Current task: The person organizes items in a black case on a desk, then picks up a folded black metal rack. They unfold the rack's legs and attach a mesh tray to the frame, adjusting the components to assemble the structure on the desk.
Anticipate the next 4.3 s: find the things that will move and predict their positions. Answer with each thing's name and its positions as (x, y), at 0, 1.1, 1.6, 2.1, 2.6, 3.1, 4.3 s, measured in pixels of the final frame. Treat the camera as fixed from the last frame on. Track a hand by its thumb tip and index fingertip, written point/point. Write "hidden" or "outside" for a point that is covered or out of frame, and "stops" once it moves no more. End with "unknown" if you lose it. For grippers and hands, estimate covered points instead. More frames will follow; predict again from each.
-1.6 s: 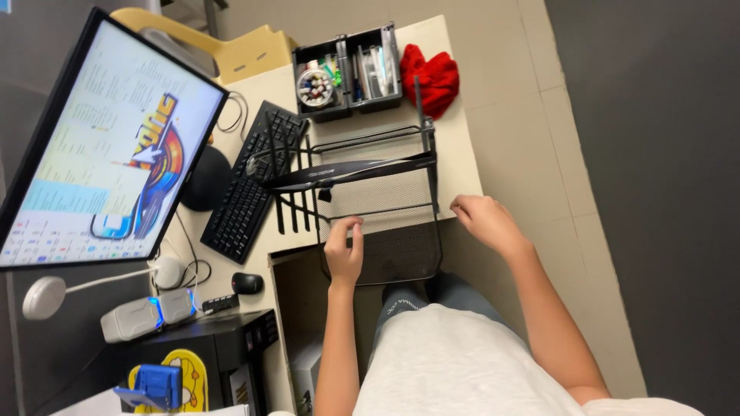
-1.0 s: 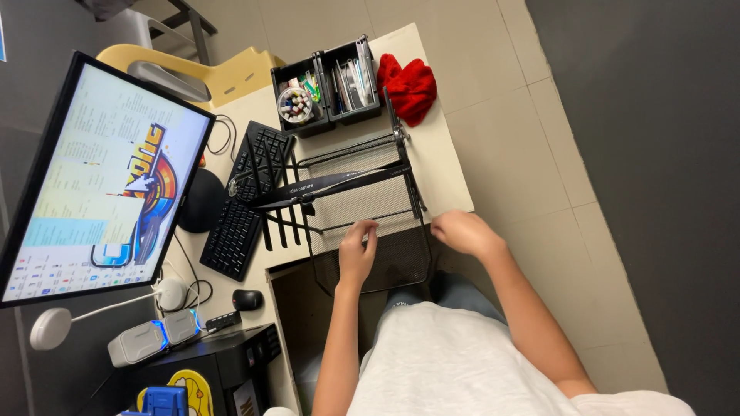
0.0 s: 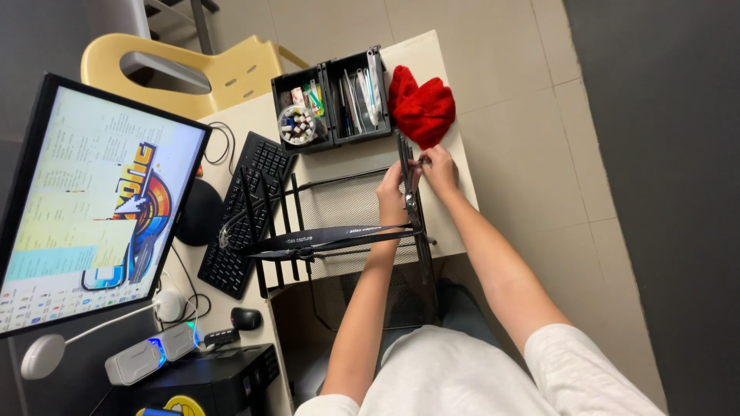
black mesh tray: (368, 263) (367, 280) (361, 297) (372, 275) (369, 274) (366, 269) (305, 346)
black metal rack frame: (345, 225) (353, 225) (353, 225) (358, 216) (353, 217) (339, 222) (296, 291)
left hand: (423, 172)/(413, 161) (375, 231)/(376, 219) (312, 309)/(312, 301) (320, 297)/(328, 297) (317, 292)/(326, 296) (318, 288)/(328, 294) (336, 285)/(317, 266)
right hand: (422, 164)/(421, 156) (457, 269)/(464, 273) (299, 322)/(291, 313) (216, 235)/(202, 217) (237, 229)/(225, 228) (236, 230)/(225, 228) (471, 274)/(472, 266)

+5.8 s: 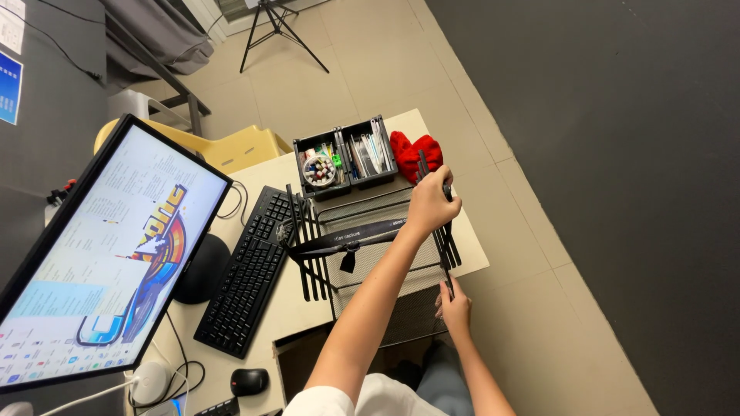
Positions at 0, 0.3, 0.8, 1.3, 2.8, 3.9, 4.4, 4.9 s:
black mesh tray: (390, 289) (389, 290) (383, 290) (363, 286) (372, 275) (378, 274) (376, 273) (384, 277)
black metal rack frame: (370, 240) (370, 238) (365, 236) (359, 231) (355, 223) (359, 224) (359, 222) (367, 229)
left hand: (453, 197)/(445, 186) (454, 197)/(446, 185) (401, 183)/(390, 162) (289, 224)/(272, 204) (279, 238)/(281, 211) (282, 234)/(284, 210) (287, 219)/(271, 205) (462, 188)/(443, 153)
right hand: (442, 285)/(445, 275) (440, 283)/(441, 271) (445, 303)/(457, 287) (326, 339)/(331, 296) (342, 317)/(331, 290) (341, 316)/(332, 288) (398, 292)/(396, 274) (438, 281)/(430, 281)

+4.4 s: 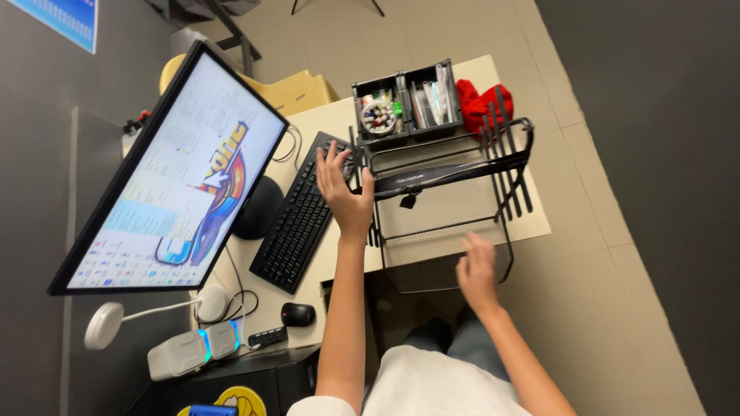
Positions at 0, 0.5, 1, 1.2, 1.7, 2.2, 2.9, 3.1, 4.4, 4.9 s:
black mesh tray: (442, 236) (442, 241) (446, 251) stops
black metal rack frame: (439, 179) (443, 188) (451, 197) (453, 196) (452, 193) (448, 197) (449, 200) (446, 197) (440, 199) (440, 199)
left hand: (363, 170)/(349, 154) (563, 151)/(547, 108) (544, 149)/(542, 140) (545, 149)/(543, 140) (542, 145)/(540, 136) (540, 150)/(540, 142) (540, 149)/(541, 142) (540, 148)/(541, 140) (508, 165)/(499, 151) (364, 296)/(363, 293)
right hand: (463, 258)/(463, 239) (501, 251)/(491, 250) (509, 255)/(498, 258) (508, 252)/(498, 256) (503, 238)/(508, 223) (502, 238)/(507, 229) (501, 254)/(519, 216) (502, 255)/(521, 216) (531, 262)/(539, 233) (368, 241)/(355, 228)

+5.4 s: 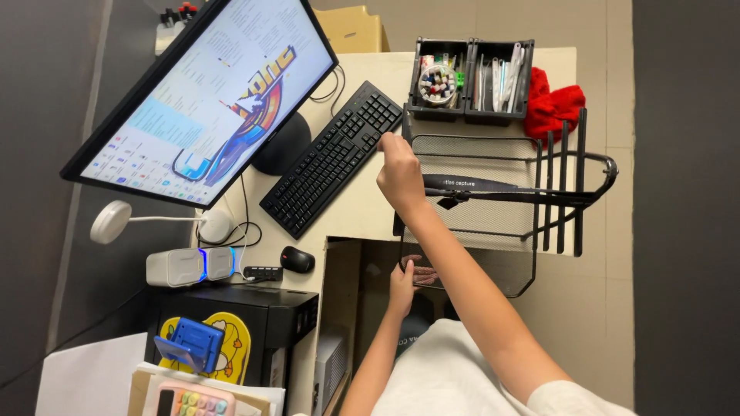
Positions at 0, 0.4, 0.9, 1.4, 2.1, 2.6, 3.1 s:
left hand: (411, 260)/(420, 258) (412, 260)/(421, 259) (410, 253)/(419, 254) (429, 273)/(416, 278) (619, 176)/(636, 169) stops
right hand: (392, 157)/(383, 149) (392, 158)/(387, 157) (393, 155)/(388, 157) (464, 244)/(455, 230) (528, 270)/(515, 266) (528, 266)/(522, 261) (528, 263)/(516, 261)

